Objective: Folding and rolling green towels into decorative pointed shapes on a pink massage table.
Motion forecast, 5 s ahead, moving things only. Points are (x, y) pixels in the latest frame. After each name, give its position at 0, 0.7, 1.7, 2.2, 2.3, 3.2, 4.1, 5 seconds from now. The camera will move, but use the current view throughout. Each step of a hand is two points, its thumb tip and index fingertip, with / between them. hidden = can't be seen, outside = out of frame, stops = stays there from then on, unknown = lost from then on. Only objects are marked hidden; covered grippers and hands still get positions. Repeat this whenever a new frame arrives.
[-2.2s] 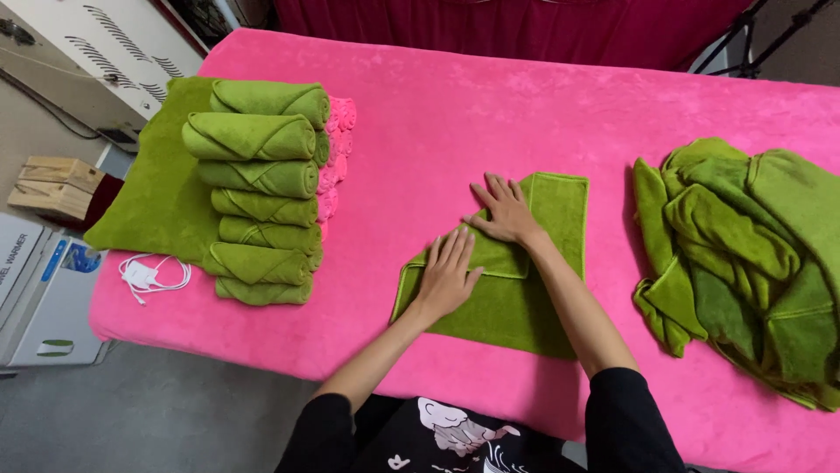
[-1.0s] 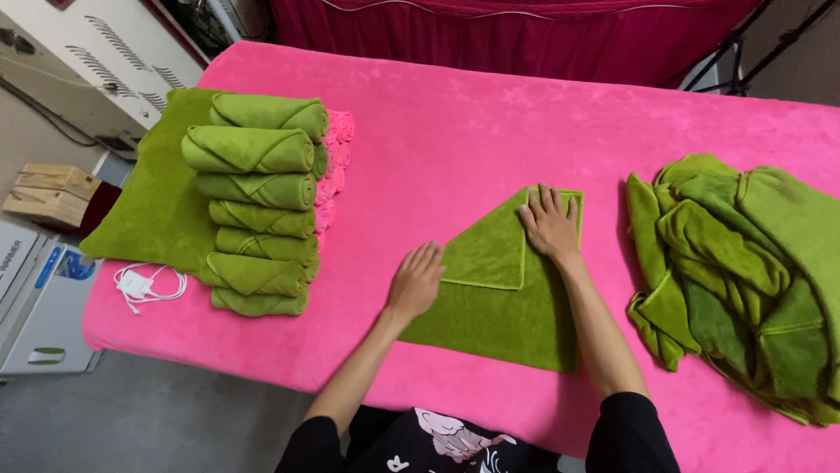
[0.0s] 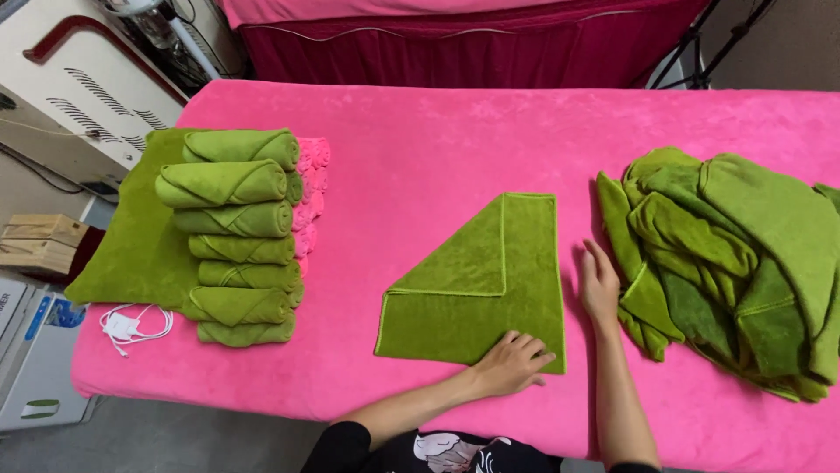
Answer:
green towel: (480, 286) (489, 280) (477, 279) (461, 270) stops
left hand: (544, 385)/(555, 354) (527, 288)/(528, 280) (500, 303)/(501, 281) (454, 369)/(453, 333) (452, 371)/(448, 335) (448, 240)/(446, 227) (440, 238)/(437, 229) (449, 355)/(447, 329)
right hand: (587, 253)/(585, 240) (565, 333)/(558, 319) (549, 306)/(580, 281) (505, 266)/(536, 246) (496, 257)/(521, 241) (492, 230)/(502, 215) (448, 275)/(451, 243) (436, 289)/(447, 247)

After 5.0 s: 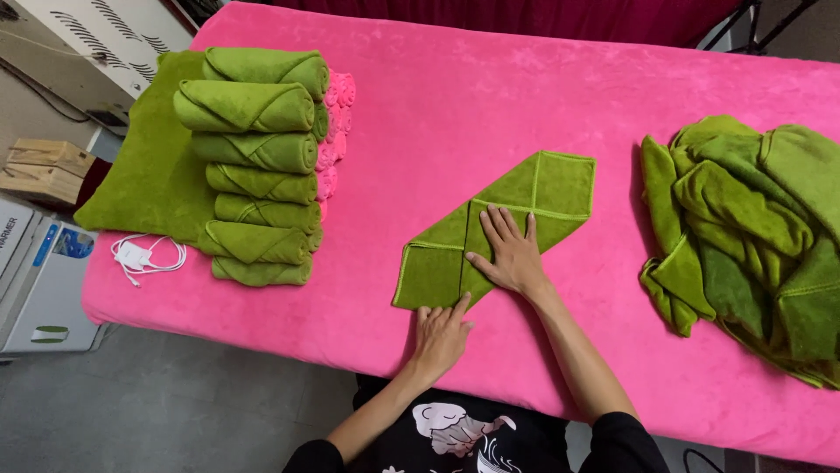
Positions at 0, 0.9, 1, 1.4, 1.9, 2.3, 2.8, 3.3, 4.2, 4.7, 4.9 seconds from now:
green towel: (495, 233) (495, 233) (495, 233) (495, 233) (492, 233) (491, 233) (490, 233) (491, 233) (428, 236) (479, 245) (489, 240)
left hand: (471, 324)/(470, 297) (488, 294)/(481, 272) (480, 333)/(472, 288) (462, 304)/(470, 295) (452, 316)/(464, 305) (463, 317)/(462, 283) (468, 319)/(462, 302) (447, 312)/(457, 297) (397, 181)/(407, 175) (524, 157)/(527, 153) (540, 160)/(539, 151)
right hand: (464, 255)/(479, 213) (519, 263)/(510, 237) (515, 276)/(505, 243) (507, 280)/(500, 237) (522, 257)/(509, 237) (524, 254)/(514, 239) (524, 256)/(514, 242) (523, 256)/(516, 241) (486, 273)/(486, 265) (505, 231)/(505, 240) (520, 226)/(520, 236)

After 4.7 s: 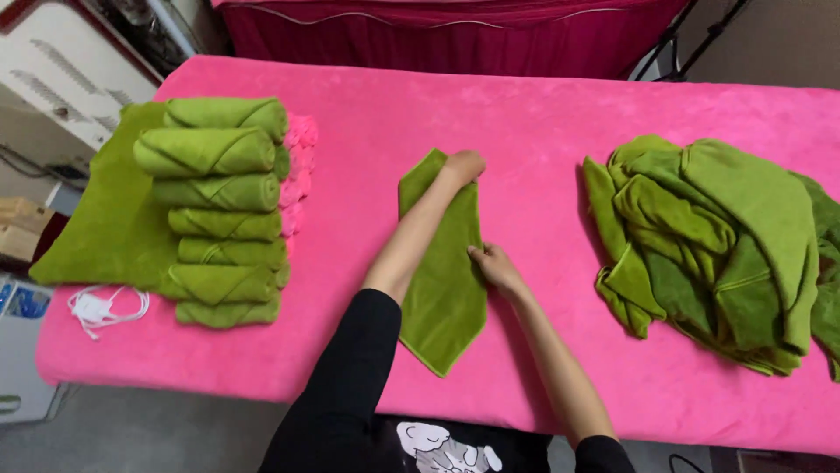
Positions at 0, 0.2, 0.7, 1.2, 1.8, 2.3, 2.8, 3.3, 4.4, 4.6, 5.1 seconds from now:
green towel: (444, 263) (454, 257) (450, 253) (454, 249) (466, 251) stops
left hand: (477, 178)/(479, 174) (491, 180)/(490, 172) (427, 281)/(411, 258) (454, 345)/(454, 326) (452, 323)/(454, 312) (466, 226)/(464, 192) (466, 143)/(474, 136) (499, 196)/(500, 180) (445, 179)/(448, 163) (461, 209)/(456, 191) (440, 197)/(436, 170)
right hand: (463, 245)/(465, 254) (477, 240)/(479, 249) (474, 241)/(476, 246) (480, 272)/(498, 250) (491, 272)/(504, 252) (467, 226)/(475, 204) (461, 223)/(471, 203) (464, 226)/(470, 212) (495, 172)/(493, 160) (464, 199)/(467, 184) (443, 195)/(450, 177)

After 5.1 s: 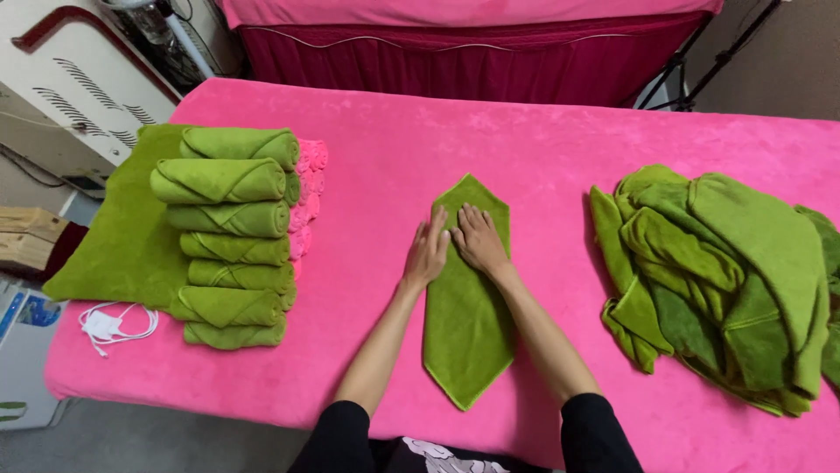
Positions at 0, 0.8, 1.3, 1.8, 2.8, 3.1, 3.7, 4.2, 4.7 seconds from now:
green towel: (469, 289) (469, 289) (469, 289) (469, 289) (469, 289) (469, 289) (475, 278) (477, 275) (476, 272)
left hand: (447, 231)/(444, 204) (451, 233)/(442, 205) (468, 224)/(465, 199) (475, 232)/(469, 210) (426, 370)/(451, 349) (444, 381)/(465, 360) (462, 371)/(468, 344) (465, 375)/(467, 365) (458, 357)/(467, 354)
right hand: (450, 228)/(458, 209) (442, 172)/(457, 156) (473, 218)/(485, 200) (474, 235)/(485, 217) (507, 376)/(494, 346) (490, 381)/(479, 359) (484, 372)/(483, 357) (487, 375)/(482, 368) (494, 361)/(480, 356)

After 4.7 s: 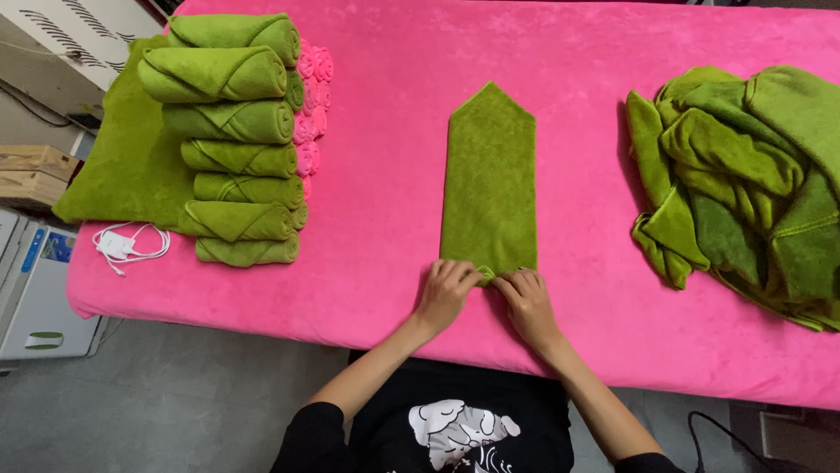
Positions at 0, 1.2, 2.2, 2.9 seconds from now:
green towel: (490, 194) (491, 187) (491, 180) (489, 177)
left hand: (470, 282)/(479, 278) (479, 270)/(480, 255) (470, 252)/(478, 242) (475, 246)/(475, 232)
right hand: (506, 285)/(492, 280) (501, 268)/(496, 256) (505, 254)/(499, 242) (524, 249)/(506, 237)

